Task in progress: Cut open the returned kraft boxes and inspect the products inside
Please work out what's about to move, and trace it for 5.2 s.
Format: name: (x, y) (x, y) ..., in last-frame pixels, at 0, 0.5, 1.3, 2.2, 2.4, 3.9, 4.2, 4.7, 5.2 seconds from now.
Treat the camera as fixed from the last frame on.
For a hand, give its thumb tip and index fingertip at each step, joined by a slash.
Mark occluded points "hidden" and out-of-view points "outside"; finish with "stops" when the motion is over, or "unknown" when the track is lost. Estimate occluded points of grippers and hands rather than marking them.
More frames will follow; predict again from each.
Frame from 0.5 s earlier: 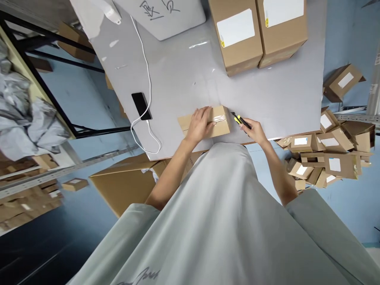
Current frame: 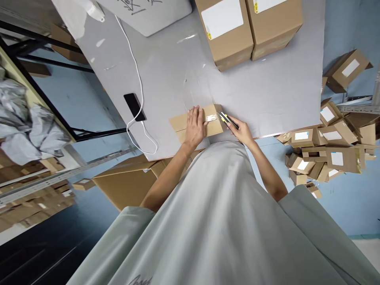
small kraft cardboard box: (198, 123) (198, 125) (201, 125) (189, 125) stops
black and yellow utility knife: (229, 120) (229, 120) (236, 133) (210, 110) (216, 112) (217, 126) (219, 124) (219, 123) (224, 132)
left hand: (209, 121)/(204, 109) (209, 122)/(205, 108) (209, 120)/(201, 106) (186, 127)/(171, 118) (201, 123)/(189, 106) (203, 122)/(198, 108) unknown
right hand: (226, 122)/(225, 116) (225, 120)/(224, 115) (234, 136)/(233, 128) (208, 109)/(207, 100) (213, 107)/(213, 98) (214, 128)/(214, 119) (216, 124)/(216, 115) (217, 124)/(216, 116) (221, 133)/(220, 125)

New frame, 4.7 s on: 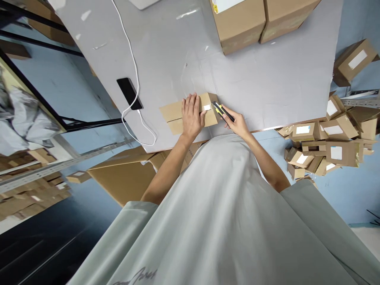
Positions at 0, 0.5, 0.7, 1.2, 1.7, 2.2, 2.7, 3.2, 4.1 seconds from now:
black and yellow utility knife: (224, 112) (229, 121) (228, 120) (223, 115) (242, 116) (245, 101) (249, 109) stops
left hand: (208, 109)/(202, 95) (208, 109)/(202, 95) (208, 108)/(202, 95) (206, 110)/(201, 96) (206, 111)/(200, 94) (178, 118)/(165, 102) (159, 108)/(161, 97) (160, 97)/(158, 87) unknown
right hand: (221, 113)/(219, 104) (225, 123)/(223, 115) (225, 120)/(223, 113) (220, 117)/(218, 109) (241, 117)/(240, 112) (242, 103)/(242, 95) (214, 116)/(212, 104) (214, 121)/(214, 117) (210, 117)/(213, 110)

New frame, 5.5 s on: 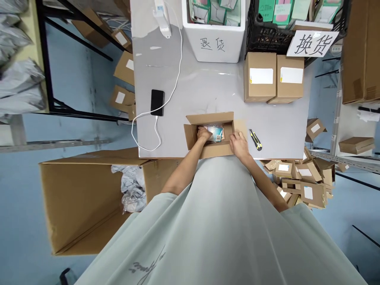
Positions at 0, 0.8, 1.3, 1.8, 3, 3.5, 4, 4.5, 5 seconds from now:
small kraft cardboard box: (216, 135) (222, 138) (218, 136) (217, 136) (288, 140) stops
blue cartoon card pack: hidden (198, 127) (184, 105) (187, 108) (187, 108) (187, 108) (186, 108) (192, 115) (207, 132)
clear plastic bag: hidden (202, 130) (190, 109) (191, 111) (191, 111) (191, 111) (194, 113) (203, 119) (214, 135)
orange card pack in clear wrapper: hidden (204, 136) (192, 113) (189, 112) stops
right hand: (231, 140)/(228, 139) (231, 139)/(229, 139) (232, 139)/(230, 139) (241, 136)/(249, 131) (289, 153)/(290, 151) (252, 131)/(251, 126) (203, 123)/(205, 119) (204, 129)/(204, 126) (219, 139)/(220, 133)

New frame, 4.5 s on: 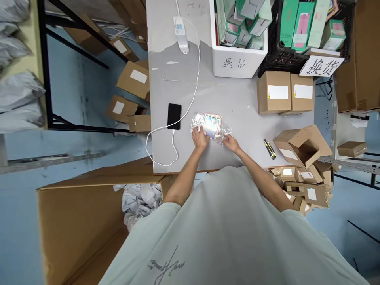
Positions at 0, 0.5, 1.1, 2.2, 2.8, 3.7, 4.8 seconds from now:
blue cartoon card pack: (209, 127) (223, 142) (236, 145) (241, 145) (242, 140) (252, 145) (248, 142)
clear plastic bag: (217, 130) (228, 144) (239, 145) (245, 146) (246, 142) (247, 150) (244, 147)
left hand: (208, 136)/(203, 126) (220, 150)/(217, 143) (237, 152)/(231, 153) (237, 148)/(233, 146) (237, 148)/(233, 143) (242, 145)/(240, 142) (249, 145)/(249, 140)
right hand: (222, 140)/(222, 137) (236, 149)/(236, 143) unknown

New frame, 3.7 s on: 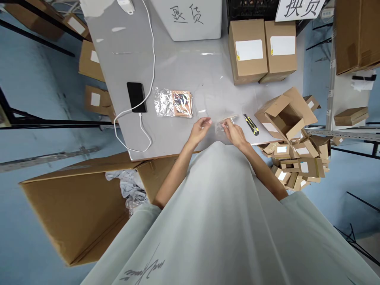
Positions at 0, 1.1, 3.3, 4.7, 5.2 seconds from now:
blue cartoon card pack: (226, 122) (220, 119) (218, 132) hidden (194, 124)
left hand: (212, 122)/(211, 120) (219, 121)/(220, 116) (204, 138)/(202, 133) unknown
right hand: (222, 125)/(221, 125) (224, 123)/(222, 124) (233, 128)/(230, 126) (236, 121)/(240, 123) (241, 126)/(241, 125)

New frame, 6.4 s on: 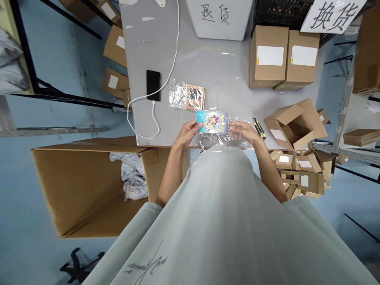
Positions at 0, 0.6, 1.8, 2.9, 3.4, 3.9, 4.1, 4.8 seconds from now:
blue cartoon card pack: (211, 122) (216, 128) (235, 122) stops
clear plastic bag: (223, 133) (218, 134) (222, 112) (299, 129) (296, 127) (293, 129) stops
orange card pack in clear wrapper: (189, 96) (189, 96) (189, 96) (189, 96) (189, 96) (189, 96) (187, 97) (179, 96)
left hand: (203, 123)/(204, 125) (198, 121)/(199, 124) (202, 116)/(199, 117) (288, 136)/(295, 131) (257, 116)/(261, 111) (175, 106)/(168, 99) (175, 104)/(171, 100) (189, 114)/(187, 116)
right hand: (228, 128)/(226, 127) (225, 132)/(233, 137) (230, 115)/(232, 111) (292, 132)/(294, 128) (290, 124)/(292, 124) (210, 115)/(209, 114) (198, 114)/(196, 113) (209, 120)/(209, 119)

